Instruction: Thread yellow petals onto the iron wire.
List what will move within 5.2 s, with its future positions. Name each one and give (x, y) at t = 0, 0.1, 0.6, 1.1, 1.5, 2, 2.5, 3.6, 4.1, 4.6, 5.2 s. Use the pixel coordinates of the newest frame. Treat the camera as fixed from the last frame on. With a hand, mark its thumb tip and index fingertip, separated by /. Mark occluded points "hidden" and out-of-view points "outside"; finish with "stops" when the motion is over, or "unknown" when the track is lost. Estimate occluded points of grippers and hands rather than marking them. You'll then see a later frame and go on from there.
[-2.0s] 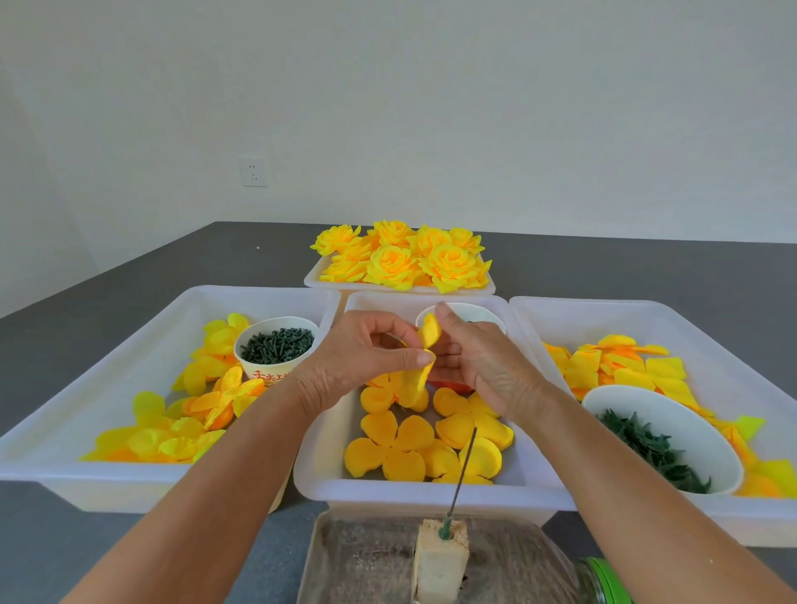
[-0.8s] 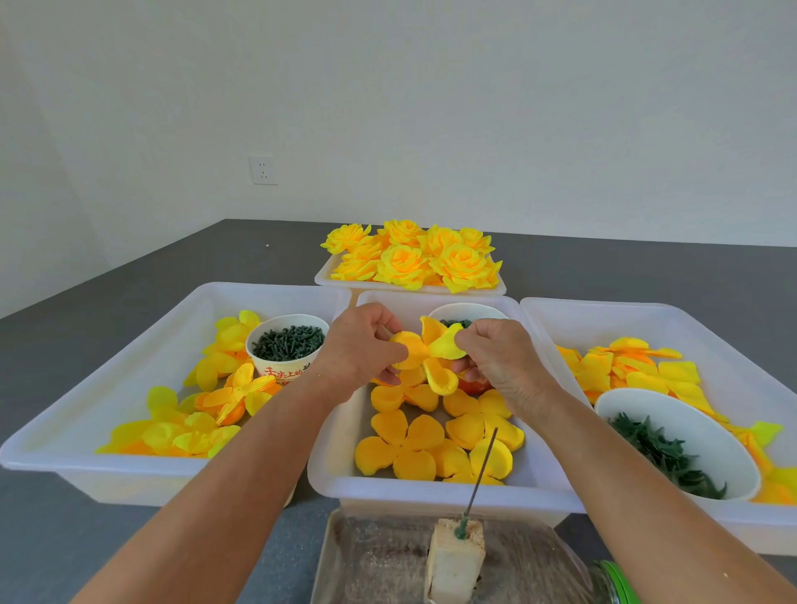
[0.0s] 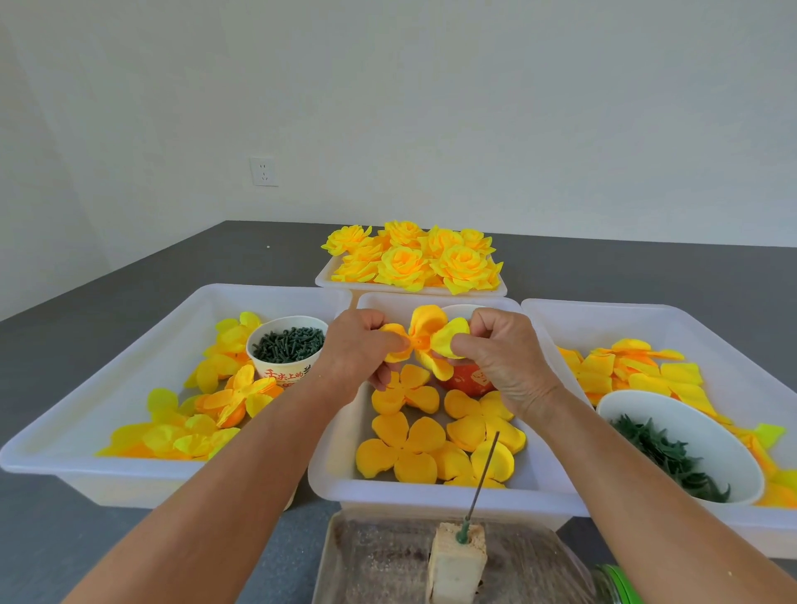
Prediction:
orange-yellow rounded petal layer: (415, 339) (416, 336) (418, 344) (396, 332) (421, 404) (416, 452) stops
lemon-yellow rounded petal layer: (442, 342) (453, 338) (437, 343) (451, 314) (444, 316) (436, 342) (428, 342) (441, 334) (435, 337) (426, 328) (430, 328)
lemon-yellow rounded petal layer: (438, 342) (448, 340) (434, 343) (449, 314) (444, 316) (429, 337) (423, 342) (424, 339) (419, 336) (410, 325) (412, 321)
left hand: (402, 344)/(394, 348) (403, 342)/(395, 346) (421, 344)/(408, 345) (370, 331)/(365, 335) (413, 381)/(395, 379) (444, 328)/(434, 365) (417, 343)/(420, 345) (417, 344)/(417, 337) (421, 335)/(418, 348) (400, 328)/(401, 334) (405, 325)/(410, 331)
right hand: (447, 345)/(475, 350) (456, 338)/(486, 344) (429, 348)/(429, 331) (467, 306)/(461, 308) (470, 305)/(462, 308) (423, 357)/(458, 365) (430, 350)/(444, 356) (463, 309)/(464, 333) (446, 322)/(442, 332) (440, 330)/(439, 330) (440, 333)/(454, 338)

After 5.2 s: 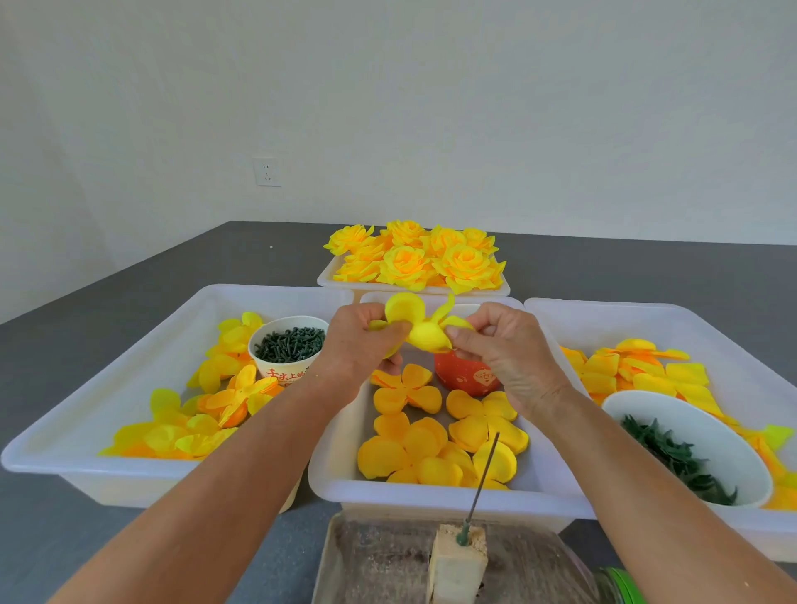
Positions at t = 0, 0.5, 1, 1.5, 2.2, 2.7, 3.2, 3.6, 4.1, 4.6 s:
lemon-yellow rounded petal layer: (432, 328) (435, 332) (451, 330) (474, 313) (447, 368) (439, 421) (408, 454) stops
lemon-yellow rounded petal layer: (413, 321) (409, 322) (412, 339) (394, 329) (375, 308) (396, 318) (429, 319) (426, 335) (446, 358) (435, 334)
left hand: (406, 325)/(411, 331) (404, 316)/(408, 322) (420, 338)/(416, 331) (387, 320)/(381, 327) (371, 290)/(371, 295) (398, 299)/(392, 308) (417, 311)/(420, 311) (412, 308)/(400, 340) (424, 349)/(425, 354) (415, 326)/(403, 347)
right hand: (442, 333)/(455, 338) (428, 352)/(429, 330) (440, 324)/(432, 331) (469, 302)/(460, 304) (428, 361)/(440, 362) (414, 354)/(395, 393) (444, 330)/(450, 345) (441, 325)/(456, 356) (448, 339)/(459, 347) (459, 328)/(458, 335)

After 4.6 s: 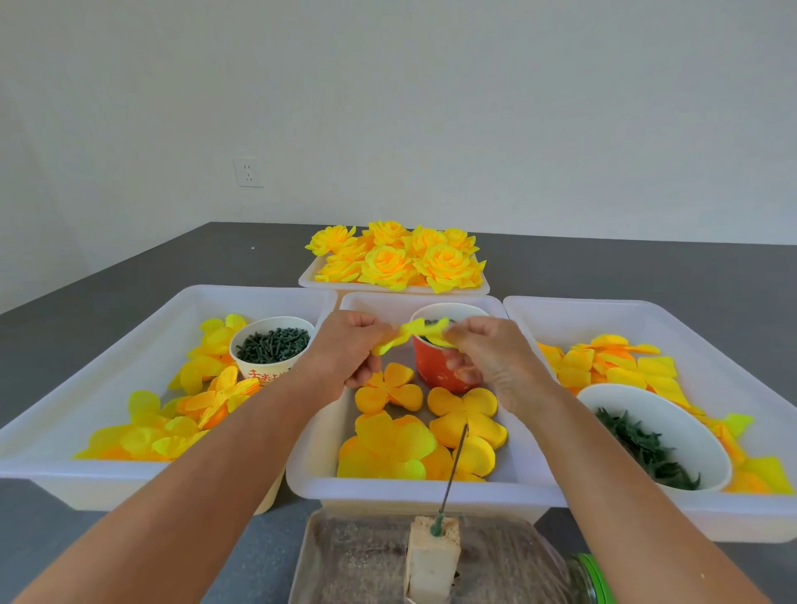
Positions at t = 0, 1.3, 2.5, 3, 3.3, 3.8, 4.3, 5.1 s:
lemon-yellow rounded petal layer: (415, 333) (441, 433) (466, 430) stops
yellow pointed petal layer: hidden hidden hidden (638, 315) (539, 325) (524, 321) (523, 326) (551, 307)
lemon-yellow pointed petal layer: hidden hidden hidden (641, 314) (544, 324) (530, 320) (528, 325) (551, 313)
lemon-yellow pointed petal layer: hidden hidden hidden (638, 315) (539, 325) (524, 321) (523, 326) (551, 307)
lemon-yellow pointed petal layer: hidden hidden hidden (638, 315) (539, 325) (524, 321) (523, 326) (551, 307)
left hand: (395, 325)/(383, 345) (412, 315)/(410, 349) (535, 326)/(531, 350) (534, 322)/(528, 341) (538, 303)/(524, 288) (519, 293)/(514, 309) (519, 297)/(515, 312) (529, 311)/(541, 316)
right hand: (438, 326)/(437, 333) (434, 407)/(424, 407) (642, 368)/(639, 366) (667, 316)/(656, 304) (552, 318)/(548, 307) (544, 316)/(539, 320) (538, 324)/(545, 331) (534, 319)/(563, 335)

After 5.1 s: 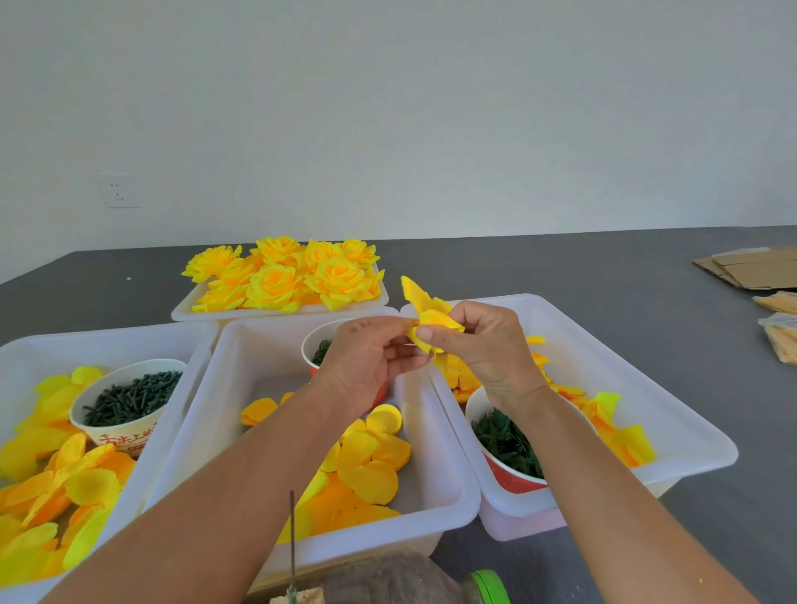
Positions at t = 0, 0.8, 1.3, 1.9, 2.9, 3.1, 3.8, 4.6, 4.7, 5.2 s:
yellow pointed petal layer: (431, 316) (507, 298) (516, 282) (524, 273) (446, 305) (444, 305) (452, 307) (500, 298) (522, 313) (531, 282)
lemon-yellow pointed petal layer: (426, 324) (419, 325) (456, 316) (448, 332) (463, 378) stops
lemon-yellow pointed petal layer: (431, 316) (509, 298) (522, 281) (533, 272) (449, 303) (445, 302) (431, 309) (414, 287) (393, 298) (462, 327)
lemon-yellow pointed petal layer: (431, 316) (507, 298) (517, 282) (526, 273) (447, 305) (445, 304) (452, 307) (495, 296) (522, 313) (531, 282)
left hand: (413, 322)/(423, 327) (407, 326)/(418, 330) (451, 320)/(440, 326) (438, 326)/(433, 341) (438, 319)/(442, 329) (436, 319)/(442, 327) (426, 319)/(428, 322) (392, 302)/(390, 297) (382, 302)/(379, 297) (434, 324)/(431, 296)
right hand: (414, 331)/(444, 343) (528, 294)/(525, 319) (526, 288)/(525, 306) (529, 282)/(529, 294) (429, 330)/(471, 342) (437, 320)/(441, 329) (459, 319)/(462, 318) (514, 310)/(522, 316) (524, 312)/(532, 316) (533, 288)/(534, 287)

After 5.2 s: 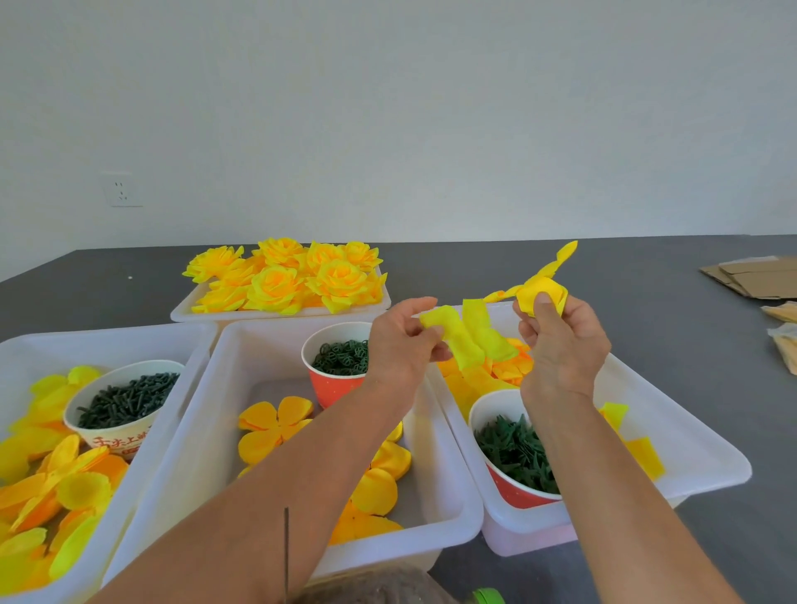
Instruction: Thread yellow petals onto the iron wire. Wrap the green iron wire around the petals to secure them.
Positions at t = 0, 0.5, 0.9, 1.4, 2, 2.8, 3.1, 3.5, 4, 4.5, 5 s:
yellow pointed petal layer: (538, 288) (495, 297) (455, 307) (437, 314) (403, 323) (415, 301) (450, 311) (507, 329) (520, 350) (529, 370) (529, 370)
lemon-yellow pointed petal layer: (467, 334) (454, 370) stops
lemon-yellow pointed petal layer: (538, 288) (495, 297) (475, 307) (464, 311) (525, 320) (461, 377) (472, 375) (472, 375) (472, 375) hidden hidden
left hand: (437, 329)/(434, 301) (429, 333)/(432, 317) (463, 312)/(451, 334) (451, 329)/(447, 328) (404, 323)/(401, 319) (411, 304)/(415, 300) (441, 320)/(444, 319) (421, 312)/(426, 317) (394, 288)/(400, 292) (281, 320)/(291, 331) (103, 389)/(96, 383)
right hand: (539, 294)/(541, 293) (486, 301)/(493, 308) (438, 331)/(467, 345) (459, 312)/(462, 325) (547, 305)/(537, 320) (450, 357)/(452, 380) (461, 315)/(463, 319) (538, 331)/(551, 323) (526, 369)/(535, 358) (377, 353)/(369, 362) (252, 433)/(244, 446)

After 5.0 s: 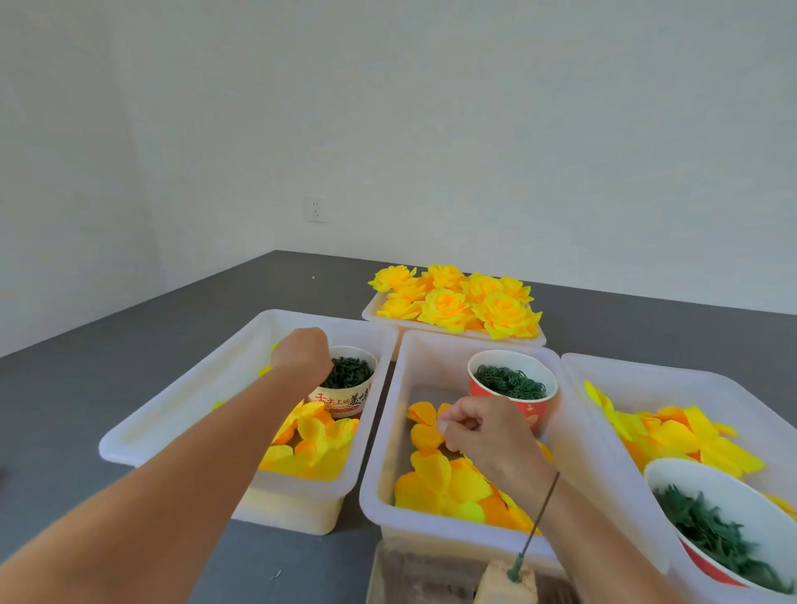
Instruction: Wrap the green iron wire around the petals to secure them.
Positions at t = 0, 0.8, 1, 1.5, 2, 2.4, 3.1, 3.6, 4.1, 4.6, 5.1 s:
small green plastic piece: hidden (344, 358) (375, 322) (503, 359) (577, 432) (572, 453) (576, 461) (556, 491) (519, 581) stops
left hand: (323, 360)/(317, 355) (344, 345)/(336, 351) (374, 306)/(374, 313) (514, 347)/(496, 368) (597, 499)/(569, 482) (574, 495)/(581, 505) (570, 495)/(570, 501) (551, 529)/(552, 516) (549, 521)/(551, 521) (352, 400)/(350, 406) (317, 459)/(329, 455)
right hand: (441, 423)/(437, 431) (451, 417)/(447, 423) (465, 399)/(461, 405) (493, 381)/(503, 361) (586, 445)/(578, 420) (576, 477)/(558, 450) (587, 490)/(563, 457) (538, 518)/(554, 485) (501, 559)/(506, 558) stops

